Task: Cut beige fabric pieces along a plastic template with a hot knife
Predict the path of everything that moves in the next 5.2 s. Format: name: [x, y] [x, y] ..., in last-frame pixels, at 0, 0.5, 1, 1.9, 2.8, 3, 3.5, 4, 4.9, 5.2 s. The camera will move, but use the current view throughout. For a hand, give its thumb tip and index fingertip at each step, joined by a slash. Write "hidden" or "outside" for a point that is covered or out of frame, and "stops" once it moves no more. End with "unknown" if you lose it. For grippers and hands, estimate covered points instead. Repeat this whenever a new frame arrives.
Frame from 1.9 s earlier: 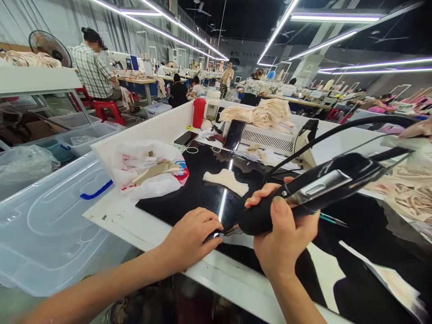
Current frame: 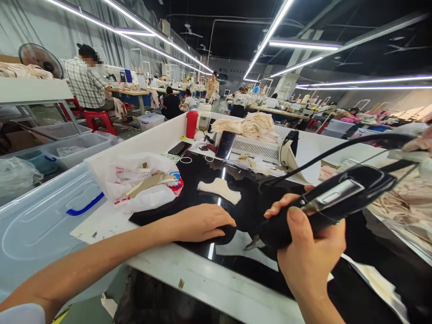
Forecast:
black corded hot knife: [325, 203] [324, 200] [311, 199] [301, 206] [312, 206] [320, 208] [322, 207] [324, 199] [315, 198] [316, 205]
translucent plastic template: [240, 244] [243, 246] [241, 244] [235, 248] [236, 234] [236, 232] [235, 233] stops
left hand: [225, 236]/[236, 231] [229, 258]/[250, 238] [226, 264]/[248, 238] [224, 264]/[243, 240] [222, 236]/[219, 237] [219, 214]/[222, 218] [221, 221]/[224, 223] [236, 255]/[244, 234] [236, 269]/[247, 237] [236, 269]/[246, 240]
right hand: [286, 204]/[309, 193] [289, 199]/[308, 190] [276, 196]/[294, 189] [265, 206]/[280, 194] [280, 203]/[301, 193] [284, 202]/[304, 194] [286, 203]/[305, 196] [289, 196]/[309, 190] [284, 195]/[300, 190] [281, 199]/[298, 194]

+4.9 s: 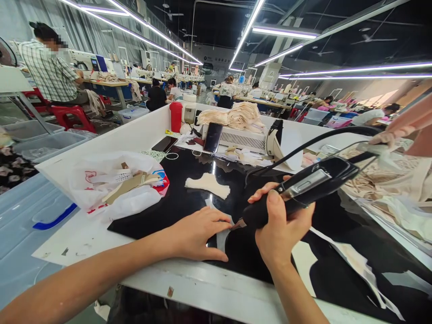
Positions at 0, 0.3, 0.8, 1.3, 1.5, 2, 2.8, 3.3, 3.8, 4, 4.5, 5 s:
black corded hot knife: [300, 189] [302, 197] [303, 204] [309, 209] [307, 212] [306, 213] [314, 192] [298, 199] [302, 193] [297, 200] [291, 200] [287, 204]
left hand: [227, 265]/[236, 231] [227, 265]/[235, 234] [227, 265]/[236, 234] [226, 264]/[236, 233] [228, 262]/[236, 234] [225, 240]/[227, 230] [219, 236]/[225, 235] [218, 239]/[225, 237] [218, 248]/[228, 241] [217, 251]/[228, 242] [216, 254]/[227, 242] [217, 257]/[225, 242]
right hand: [270, 188]/[285, 182] [268, 194]/[284, 186] [269, 204]/[285, 191] [274, 208]/[288, 195] [270, 210]/[286, 197] [272, 210]/[292, 195] [279, 191]/[298, 184] [265, 197]/[283, 188] [271, 192]/[288, 185] [267, 197]/[283, 187] [262, 197]/[279, 186] [258, 202]/[274, 190]

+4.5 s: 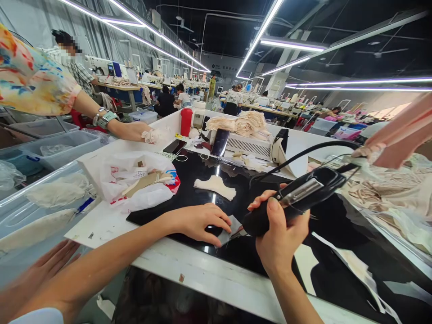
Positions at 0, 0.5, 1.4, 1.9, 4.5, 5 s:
black corded hot knife: [294, 200] [290, 202] [299, 212] [304, 213] hidden hidden
left hand: [222, 249]/[233, 239] [224, 251]/[231, 238] [225, 246]/[226, 239] [229, 253]/[230, 238] [88, 262]/[112, 257] [225, 237]/[227, 234]
right hand: [268, 196]/[284, 187] [264, 200]/[279, 190] [272, 206]/[287, 198] [278, 209]/[289, 200] unknown

